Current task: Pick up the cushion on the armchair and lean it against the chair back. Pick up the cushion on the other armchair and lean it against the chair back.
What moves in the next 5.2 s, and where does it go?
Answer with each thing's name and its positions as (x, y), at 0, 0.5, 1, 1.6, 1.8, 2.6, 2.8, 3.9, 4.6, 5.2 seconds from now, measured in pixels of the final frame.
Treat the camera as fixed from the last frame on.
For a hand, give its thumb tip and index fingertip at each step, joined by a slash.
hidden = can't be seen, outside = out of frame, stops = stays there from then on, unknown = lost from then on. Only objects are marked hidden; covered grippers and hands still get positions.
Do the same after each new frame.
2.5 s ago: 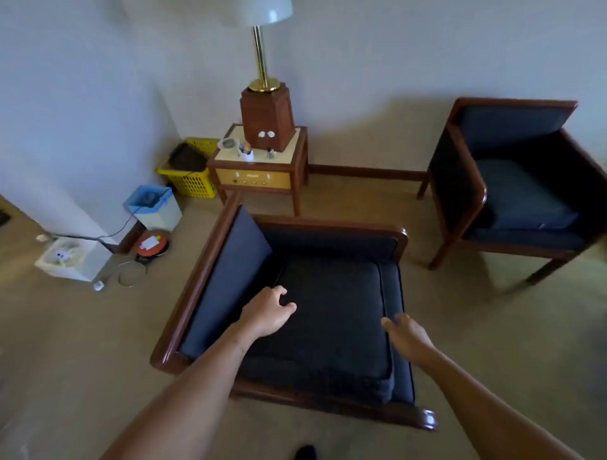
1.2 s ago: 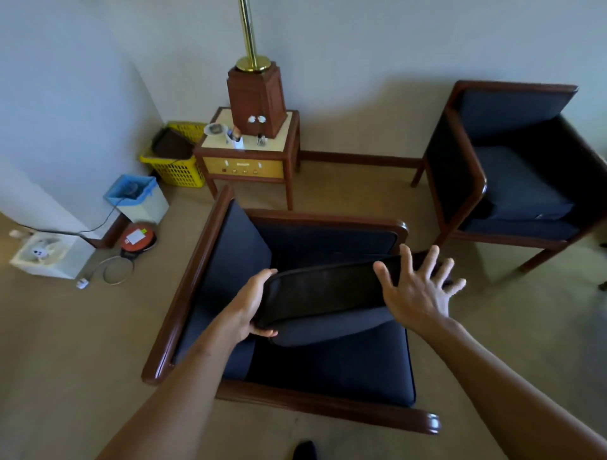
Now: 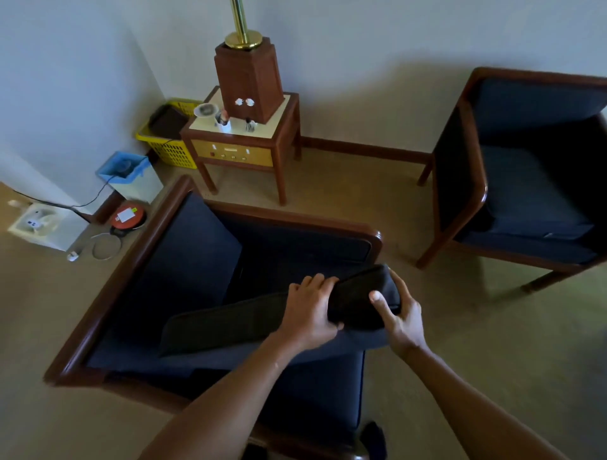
dark armchair cushion: (280, 330) (301, 318) (293, 325) (300, 278) (288, 269) (175, 257) (173, 263) (271, 220) hidden hidden
left hand: (348, 325)/(340, 279) (263, 304)/(249, 291) (197, 321)/(189, 319) (183, 347)/(170, 356) (178, 363)/(168, 373) (99, 348)/(93, 362) (103, 344)/(94, 363) (381, 155)/(368, 147) (533, 156)/(523, 153) (491, 178)/(463, 185)
right hand: (372, 292)/(384, 268) (385, 279)/(396, 271) (389, 279)/(395, 278) (350, 205)/(350, 207) (319, 189)/(320, 189) (189, 187)/(196, 182) (187, 202)/(194, 187) (409, 149)/(402, 137) (570, 168)/(570, 166) (552, 191)/(568, 189)

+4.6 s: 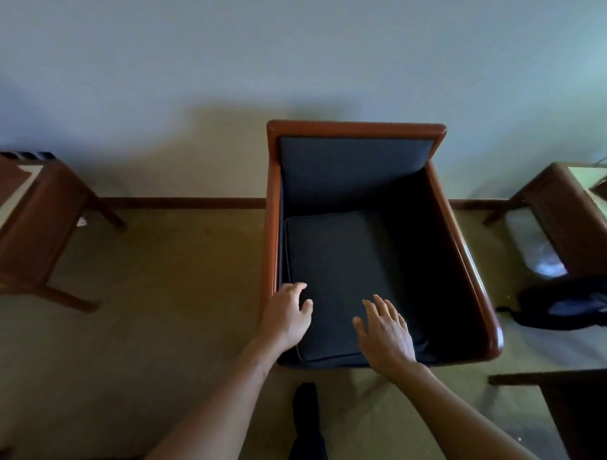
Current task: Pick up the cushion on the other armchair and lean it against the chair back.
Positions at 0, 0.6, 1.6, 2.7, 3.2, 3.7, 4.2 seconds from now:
dark armchair cushion: (346, 283) (344, 290) (380, 254) (367, 241) (364, 186) (353, 184) (360, 184)
left hand: (308, 299)/(303, 284) (308, 276)/(281, 286) (409, 241)/(384, 215) (304, 208)/(290, 208) (309, 123)/(297, 130) (302, 135)/(288, 136) (322, 135)/(314, 134)
right hand: (357, 316)/(366, 299) (381, 283)/(401, 273) (425, 231)/(424, 173) (445, 196)/(458, 194) (446, 138)/(459, 144) (416, 139)/(428, 140) (416, 141)/(422, 136)

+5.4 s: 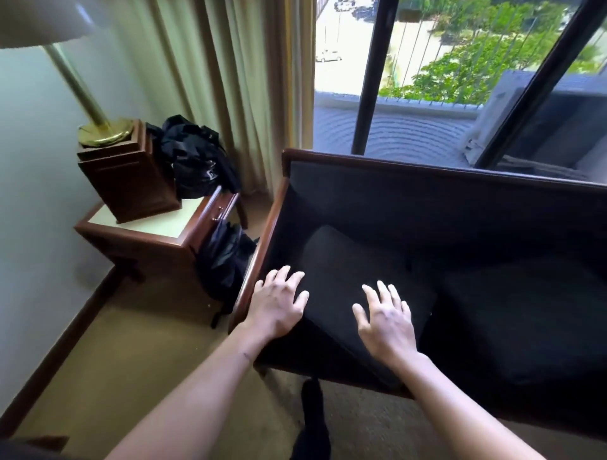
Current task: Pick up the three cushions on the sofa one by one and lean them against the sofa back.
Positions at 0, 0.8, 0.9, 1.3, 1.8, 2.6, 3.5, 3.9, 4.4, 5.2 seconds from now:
dark sofa cushion: (358, 294) (356, 295) (356, 294) (361, 276) (368, 239) (383, 254) (433, 241) (426, 241) (446, 238) (400, 261)
left hand: (306, 291)/(300, 270) (334, 252)/(307, 235) (334, 251)/(304, 238) (326, 228)/(297, 230) (295, 206)/(277, 223) (315, 250)/(307, 217) (449, 252)/(453, 197) (385, 235)/(372, 192) (426, 218)/(405, 182) (414, 232)/(400, 221)
right hand: (357, 305)/(367, 285) (406, 285)/(435, 291) (405, 283)/(439, 295) (408, 257)/(443, 266) (409, 232)/(439, 216) (374, 250)/(374, 228) (487, 255)/(488, 201) (436, 244)/(442, 206) (480, 245)/(492, 210) (490, 243)/(497, 244)

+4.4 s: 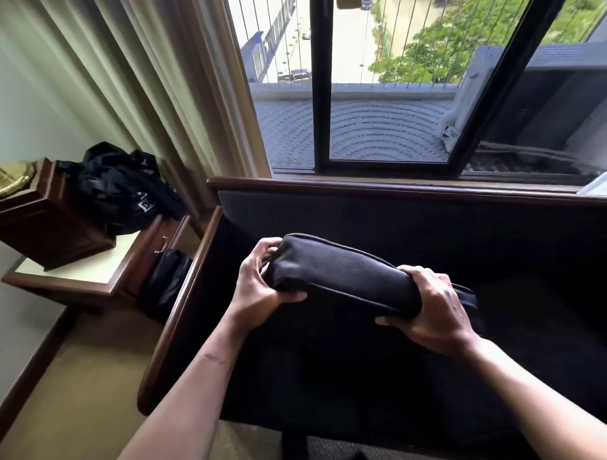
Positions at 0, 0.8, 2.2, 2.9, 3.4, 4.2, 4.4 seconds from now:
dark sofa cushion: (346, 308) (322, 313) (290, 222) (288, 231) stops
dark sofa cushion: (541, 341) (541, 341) (541, 341) (541, 341) (541, 341) (511, 340) (514, 313)
left hand: (305, 299)/(286, 249) (328, 287)/(320, 268) (234, 193)/(225, 185) (299, 219)/(297, 207) (424, 319)/(400, 316) (417, 301)/(379, 312) (397, 277)/(364, 292)
right hand: (378, 323)/(399, 272) (416, 295)/(429, 289) (345, 195)/(358, 198) (375, 224)/(392, 218) (523, 316)/(532, 310) (534, 293)/(570, 289) (551, 283)/(583, 287)

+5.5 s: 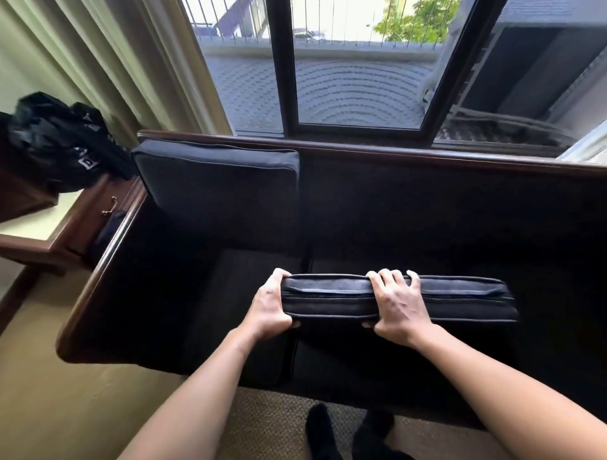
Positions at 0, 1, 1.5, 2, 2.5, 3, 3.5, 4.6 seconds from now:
dark sofa cushion: (394, 318) (393, 297) (402, 290) (417, 289) (411, 301) (410, 294) (405, 220) (356, 215)
left hand: (294, 327)/(293, 285) (353, 316)/(356, 236) (360, 304)/(336, 239) (535, 300)/(540, 227) (470, 276)/(448, 253) (353, 237)/(324, 229) (345, 170)/(317, 163) (454, 232)/(449, 212)
right hand: (372, 328)/(373, 282) (436, 326)/(448, 245) (438, 313)/(447, 253) (564, 292)/(532, 263) (531, 288)/(536, 276) (538, 277)/(543, 277) (520, 184)/(524, 183) (523, 237)/(527, 231)

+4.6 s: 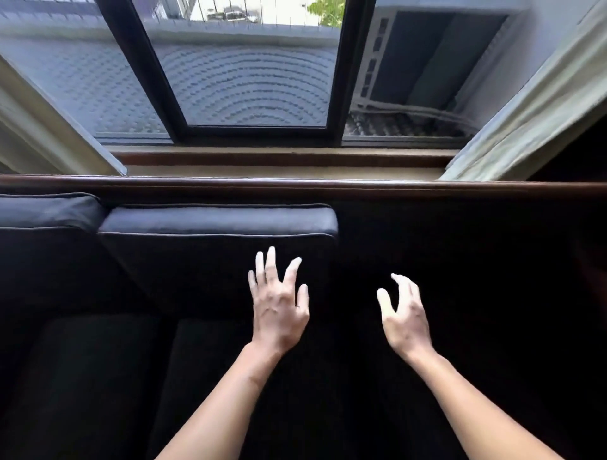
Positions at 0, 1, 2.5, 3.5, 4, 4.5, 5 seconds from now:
dark sofa cushion: hidden (464, 393) outside outside (555, 229) (534, 236) (521, 239)
left hand: (303, 290)/(297, 263) (405, 361)/(378, 363) (433, 414)/(385, 350) (446, 243)/(400, 239) (432, 200)/(396, 202) (417, 210)/(389, 204) (293, 232)/(289, 226)
right hand: (383, 289)/(393, 275) (501, 345)/(514, 358) (597, 417)/(599, 391) outside (605, 210)/outside (569, 220)/(572, 214) (388, 239)/(383, 227)

